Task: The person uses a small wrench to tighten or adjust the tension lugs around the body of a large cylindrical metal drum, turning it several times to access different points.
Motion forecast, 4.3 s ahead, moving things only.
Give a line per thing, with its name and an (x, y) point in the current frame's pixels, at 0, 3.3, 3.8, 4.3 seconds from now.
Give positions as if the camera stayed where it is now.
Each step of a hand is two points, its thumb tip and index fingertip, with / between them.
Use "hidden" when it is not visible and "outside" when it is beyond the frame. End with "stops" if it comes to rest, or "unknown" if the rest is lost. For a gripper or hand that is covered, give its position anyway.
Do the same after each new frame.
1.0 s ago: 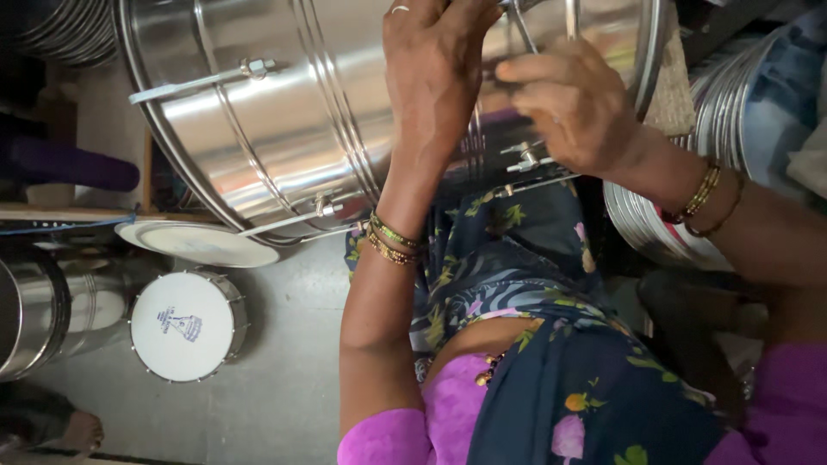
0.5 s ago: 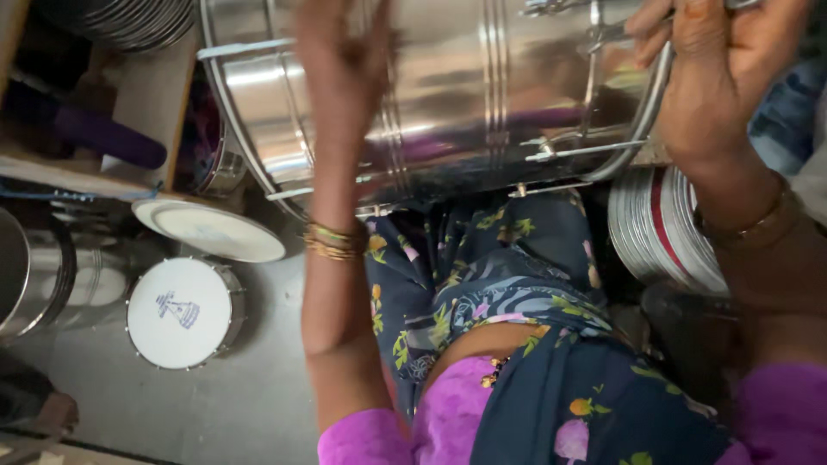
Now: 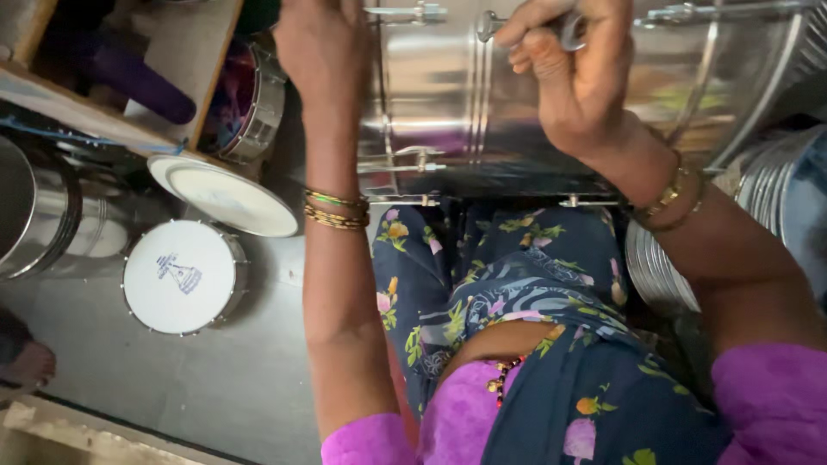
large steel cylindrical drum: (562, 84) (541, 76) stops
small metal wrench: (536, 28) (465, 10) (479, 20) (450, 7)
left hand: outside/(336, 4) (320, 10)/(331, 27) (320, 11)/(331, 31) (318, 15)/(332, 40)
right hand: (538, 44)/(546, 5) (453, 9)/(455, 15) (469, 20)/(474, 27) (473, 3)/(480, 8)

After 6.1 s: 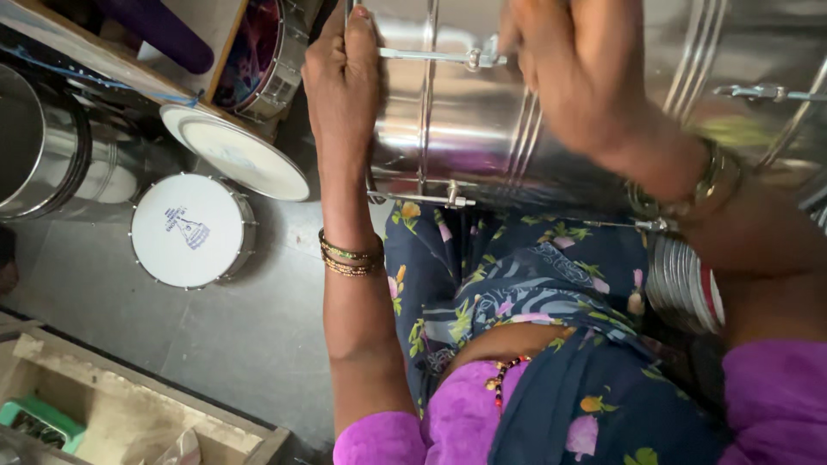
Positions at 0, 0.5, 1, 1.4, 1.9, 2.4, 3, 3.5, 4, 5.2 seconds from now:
large steel cylindrical drum: (594, 93) (599, 93) (600, 96) (602, 96) (600, 98) (588, 104) (587, 109) (607, 119) (596, 134) (646, 118)
small metal wrench: (500, 32) (501, 27) (498, 30) (506, 84) (490, 23) (500, 59) (813, 106) hidden hidden hidden
left hand: (356, 10)/(370, 43) (358, 15)/(376, 36) (357, 19)/(375, 38) (361, 15)/(373, 24) (355, 18)/outside (342, 84)/(329, 51) (346, 129)/(335, 92) (328, 131)/(331, 129) (321, 167)/(318, 140) (372, 81)/(349, 22)
right hand: outside/(517, 30) outside/(504, 12) outside/(504, 2) (503, 64)/(501, 56) outside/(490, 18) (495, 35)/outside (749, 65)/(751, 35) outside outside outside

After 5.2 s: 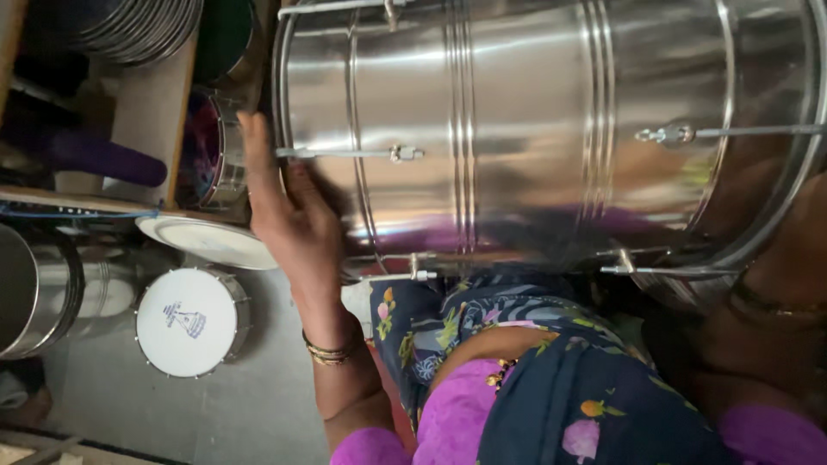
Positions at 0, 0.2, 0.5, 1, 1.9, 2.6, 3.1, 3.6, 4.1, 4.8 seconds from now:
large steel cylindrical drum: (536, 136) (537, 138) (524, 135) (517, 140) (504, 135) (504, 136) (493, 134) (499, 135) stops
small metal wrench: hidden hidden hidden (736, 115) (669, 166) (691, 107) (691, 114) (692, 91) (644, 177) (665, 99)
left hand: (293, 163)/(258, 123) (402, 166)/(383, 121) (403, 145)/(392, 108) (403, 144)/(393, 111) (387, 145)/(376, 118) (383, 141)/(373, 114) (377, 142)/(370, 113) (377, 148)/(374, 116) (380, 145)/(372, 119) (382, 142)/(372, 116)
right hand: outside/(796, 120) outside/(803, 100) outside outside/(812, 69) (658, 213)/(687, 215) (677, 111)/(683, 104) (759, 91)/(725, 104) (744, 42)/(712, 76) (595, 222)/(607, 221) (697, 61)/(689, 82)

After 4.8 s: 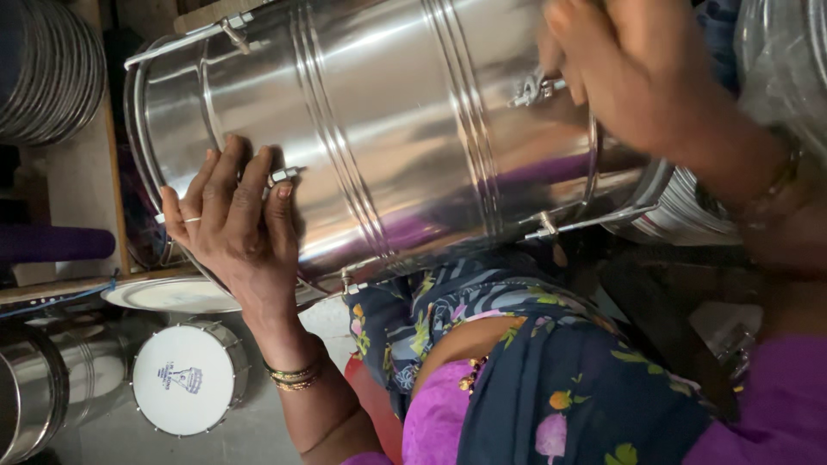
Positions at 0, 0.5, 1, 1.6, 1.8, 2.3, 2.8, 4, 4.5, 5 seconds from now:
small metal wrench: (545, 65) (620, 65) (557, 146) (548, 56) (558, 123) (581, 68) (554, 157) (612, 75) (557, 133) (562, 65)
left hand: (287, 175)/(269, 152) (285, 180)/(268, 153) (285, 185)/(269, 158) (286, 179)/(267, 157) (285, 181)/(267, 159) (282, 182)/(268, 161) stops
right hand: (561, 20)/(565, 42) (643, 79)/(634, 71) (539, 207)/(537, 201) (551, 17)/(555, 38) (523, 162)/(525, 160) (626, 10)/(602, 59) (534, 235)/(525, 217) (643, 61)/(610, 89) (557, 175)/(558, 181) (590, 15)/outside

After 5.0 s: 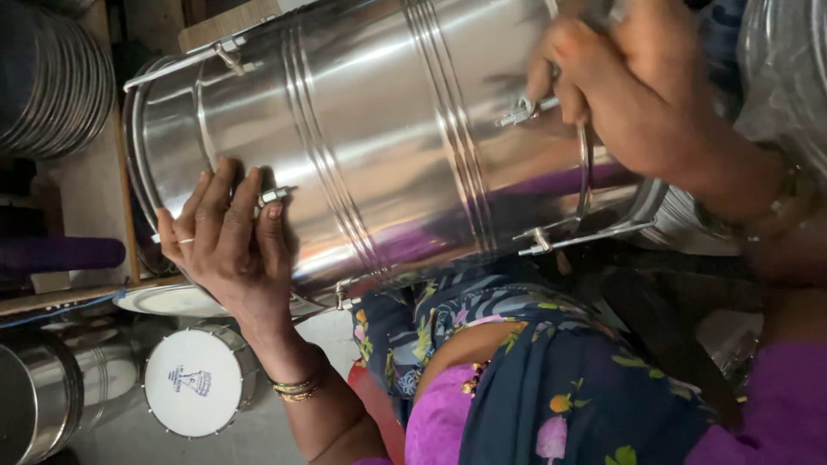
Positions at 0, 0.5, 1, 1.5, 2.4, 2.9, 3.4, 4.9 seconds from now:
small metal wrench: (549, 78) (540, 164) (524, 72) (569, 158) (575, 157) (530, 71) (617, 142) (567, 93)
right hand: (575, 28)/outside (532, 216)/(525, 209) (524, 1)/(511, 15) (572, 211)/(562, 213) (580, 213)/(584, 200) (527, 22)/(507, 0) (618, 156)/(617, 130) (532, 95)/(530, 76)

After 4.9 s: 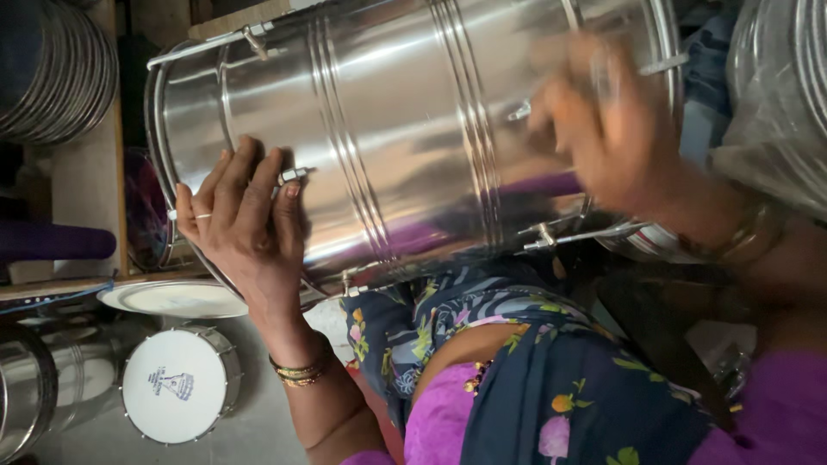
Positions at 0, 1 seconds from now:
small metal wrench: (588, 88) (576, 149)
right hand: (554, 88)/(554, 71) (538, 145)/(532, 131)

